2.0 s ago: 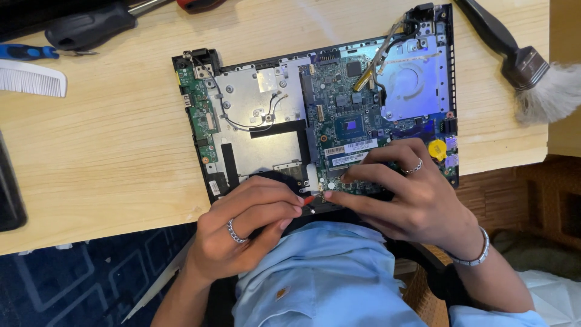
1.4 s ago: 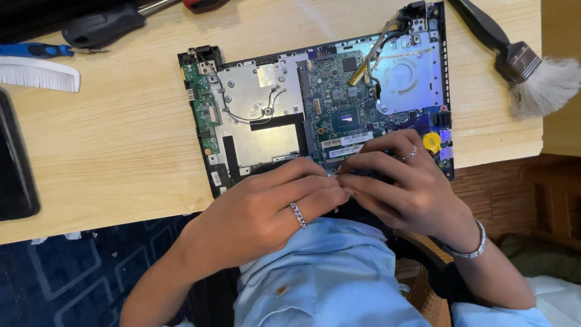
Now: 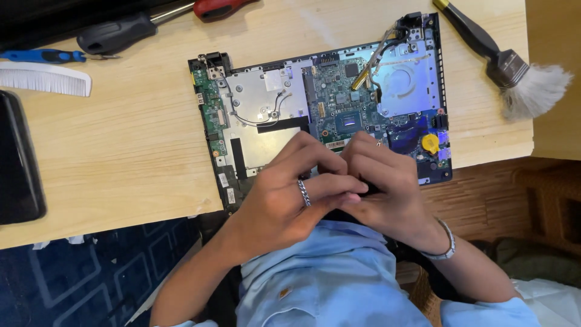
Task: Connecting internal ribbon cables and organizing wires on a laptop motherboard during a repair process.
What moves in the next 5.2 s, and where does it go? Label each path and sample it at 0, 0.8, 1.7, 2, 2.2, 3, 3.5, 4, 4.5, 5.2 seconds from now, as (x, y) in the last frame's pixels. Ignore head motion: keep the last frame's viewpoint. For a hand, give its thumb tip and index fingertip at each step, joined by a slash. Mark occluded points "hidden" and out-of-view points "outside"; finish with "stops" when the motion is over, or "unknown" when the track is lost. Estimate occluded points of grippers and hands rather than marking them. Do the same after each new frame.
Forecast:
left hand: (352, 194)/(362, 187) (349, 203)/(372, 181) (327, 196)/(346, 207) (341, 195)/(361, 193) (348, 199)/(340, 194) (335, 198)/(346, 207) (336, 164)/(350, 155) unknown
right hand: (334, 196)/(360, 191) (340, 181)/(352, 189) (340, 190)/(343, 199) (339, 185)/(339, 182) (338, 193)/(343, 185) (332, 191)/(335, 193) (360, 191)/(360, 155) (439, 120)/(426, 117) (440, 116)/(425, 118) (442, 119)/(424, 122)

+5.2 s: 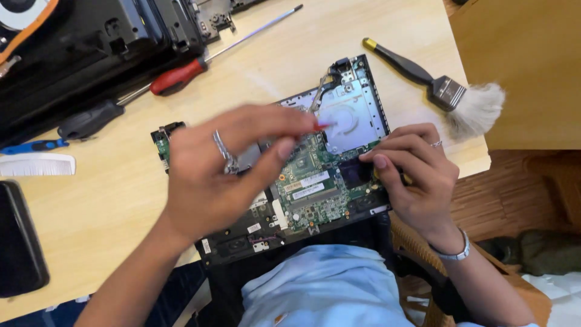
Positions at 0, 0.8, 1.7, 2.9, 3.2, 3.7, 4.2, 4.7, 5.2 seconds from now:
small red precision screwdriver: (310, 127) (332, 217) (333, 218) (332, 218) (332, 221) (330, 217) stops
left hand: (294, 139)/(309, 122) (319, 227)/(332, 219) (318, 226)/(330, 218) (316, 227)/(328, 219) (318, 230)/(330, 223) (314, 224)/(326, 217) stops
right hand: (377, 153)/(366, 155) (378, 207)/(368, 199) (371, 214)/(358, 212) (369, 213)/(361, 211) (370, 213)/(361, 212) (370, 213)/(357, 212) (370, 217)/(347, 222) (369, 213)/(347, 221) (376, 218)/(349, 214)

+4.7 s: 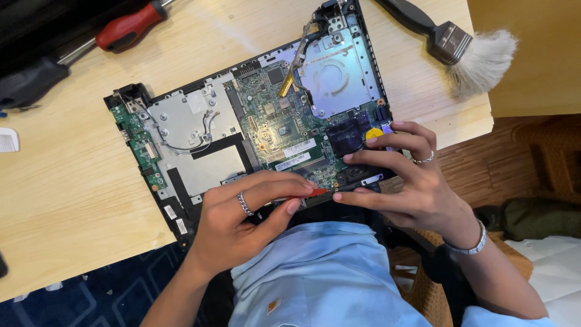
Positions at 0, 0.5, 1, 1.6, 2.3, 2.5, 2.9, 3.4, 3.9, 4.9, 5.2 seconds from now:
left hand: (297, 200)/(309, 191) (298, 200)/(308, 190) (296, 201)/(308, 192) (295, 201)/(307, 191) (298, 210)/(310, 201) (299, 210)/(310, 201) (318, 210)/(333, 197) (346, 193)/(370, 198) (363, 204)/(382, 205) (361, 203)/(388, 192) (358, 202)/(387, 196)
right hand: (359, 186)/(335, 195) (367, 191)/(337, 188) (359, 190)/(340, 188) (358, 189)/(339, 183) (359, 189)/(340, 185) (358, 189)/(341, 185) (361, 188)/(346, 184) (348, 196)/(350, 186) (356, 199)/(355, 192) (344, 197)/(364, 195) (354, 206)/(349, 195)

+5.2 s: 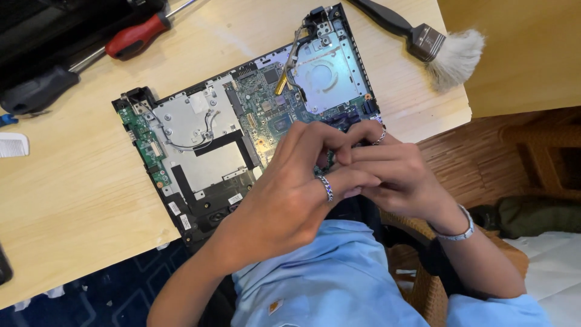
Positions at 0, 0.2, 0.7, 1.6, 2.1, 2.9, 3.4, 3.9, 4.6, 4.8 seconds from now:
small red precision screwdriver: hidden hidden hidden hidden hidden hidden outside outside outside (329, 50)
left hand: (352, 181)/(377, 174) (355, 182)/(362, 175) (360, 188)/(367, 175) (355, 185)/(363, 180) (349, 188)/(360, 189) (340, 175)/(356, 172) outside outside outside (304, 64)/(319, 50)
right hand: (349, 187)/(344, 180) (343, 182)/(357, 177) (343, 191)/(357, 171) (354, 175)/(356, 177) (340, 181)/(354, 178) (344, 172)/(346, 177) (347, 184)/(335, 160) (349, 176)/(336, 162) (367, 157)/(360, 148) (410, 112)/(399, 113)

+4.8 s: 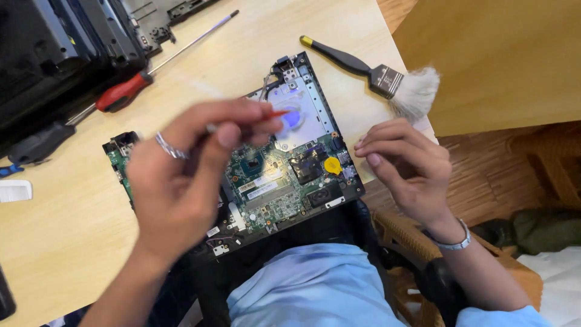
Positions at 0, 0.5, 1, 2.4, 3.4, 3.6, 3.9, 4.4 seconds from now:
small red precision screwdriver: (261, 116) (331, 187) (340, 190) stops
left hand: (234, 132)/(257, 114) (305, 200)/(325, 194) (309, 207)/(330, 200) (309, 204)/(328, 197) (315, 208)/(332, 202) stops
right hand: (366, 152)/(359, 152) (359, 163)/(351, 162) (359, 167)/(350, 165) (351, 179)/(346, 170) (353, 167)/(348, 169) (345, 179)/(344, 170) (344, 179)/(346, 168) (348, 175)/(346, 170)

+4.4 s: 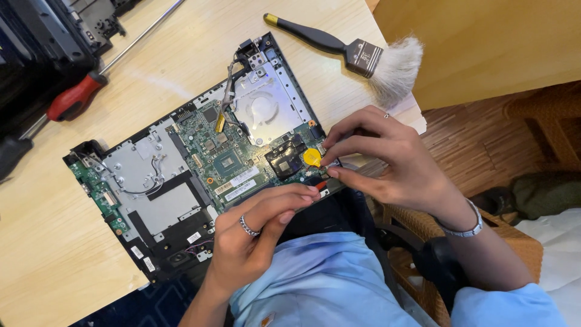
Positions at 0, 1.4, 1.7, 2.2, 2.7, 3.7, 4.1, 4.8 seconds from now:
small red precision screwdriver: (319, 186) hidden hidden (341, 179) hidden hidden hidden (381, 113)
left hand: (287, 210)/(307, 202) (314, 189)/(354, 175) (336, 189)/(374, 170) (358, 197)/(372, 158) (355, 191)/(359, 184) (342, 186)/(352, 182) (318, 179)/(329, 192) (92, 235)/(105, 224)
right hand: (326, 168)/(324, 162) (341, 180)/(336, 169) (338, 172)/(361, 174) (326, 184)/(337, 174) (343, 194)/(354, 174) (338, 181)/(351, 183) (335, 178)/(336, 189) (346, 125)/(352, 118)

